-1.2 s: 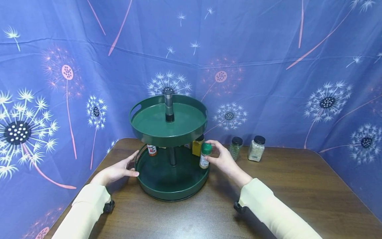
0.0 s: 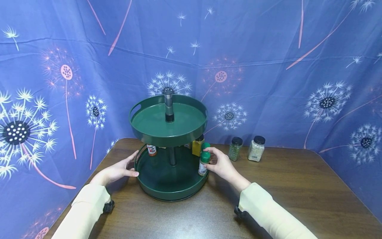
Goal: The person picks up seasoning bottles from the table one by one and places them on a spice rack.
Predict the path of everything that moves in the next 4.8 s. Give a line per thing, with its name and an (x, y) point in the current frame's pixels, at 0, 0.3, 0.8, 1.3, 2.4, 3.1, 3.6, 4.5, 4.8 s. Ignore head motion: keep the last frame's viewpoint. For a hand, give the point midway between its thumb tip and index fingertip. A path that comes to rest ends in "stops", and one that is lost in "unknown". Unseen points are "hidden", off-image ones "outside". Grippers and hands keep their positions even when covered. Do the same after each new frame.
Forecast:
right hand: (207, 159) (207, 159) (210, 158) (219, 151) (247, 134) (259, 135) (264, 137) (265, 142) (263, 144)

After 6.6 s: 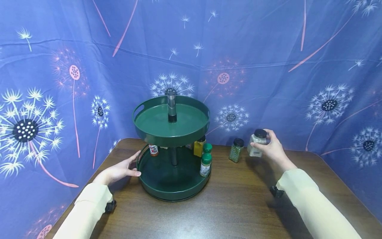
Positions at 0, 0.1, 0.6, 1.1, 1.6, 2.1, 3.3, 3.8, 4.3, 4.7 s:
black-lidded jar of white seasoning: (257, 143) (257, 142) (252, 138) (244, 136) (231, 139) (216, 146) (197, 164) (193, 169) (193, 173) (192, 174)
right hand: (262, 137) (262, 136) (257, 131) (248, 129) (234, 131) (219, 140) (199, 160) (195, 166) (193, 172) (193, 173)

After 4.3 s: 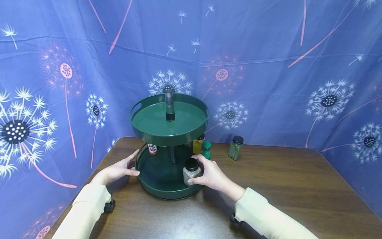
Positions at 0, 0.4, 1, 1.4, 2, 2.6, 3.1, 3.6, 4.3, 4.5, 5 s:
right hand: (192, 171) (193, 172) (202, 162) (215, 157) (215, 166) (210, 171) (209, 170) (209, 170) (211, 166) (211, 165) (213, 161)

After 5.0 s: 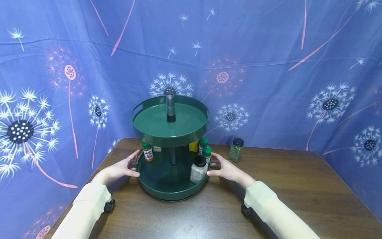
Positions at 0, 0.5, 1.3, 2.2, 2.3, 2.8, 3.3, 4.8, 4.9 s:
right hand: (213, 163) (213, 162) (212, 169) (208, 172) (209, 171) (211, 167) (213, 164) (221, 156) (223, 154)

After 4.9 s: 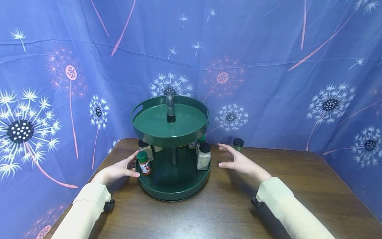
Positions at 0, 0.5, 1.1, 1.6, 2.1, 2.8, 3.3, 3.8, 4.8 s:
black-lidded jar of green herbs: (238, 145) (238, 145) (238, 145) (238, 145) (235, 150) (235, 150) (234, 148) (237, 145) (225, 141)
right hand: (223, 154) (237, 141) (246, 139) (245, 143) (243, 146) (243, 146) (242, 144) (244, 140) (233, 135)

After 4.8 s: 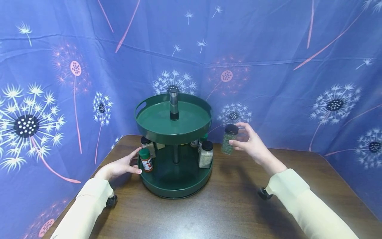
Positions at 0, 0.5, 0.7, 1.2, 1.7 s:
black-lidded jar of green herbs: (229, 139) (218, 145) (213, 148) (203, 159) (202, 162)
right hand: (236, 134) (224, 141) (219, 144) (209, 154) (207, 157)

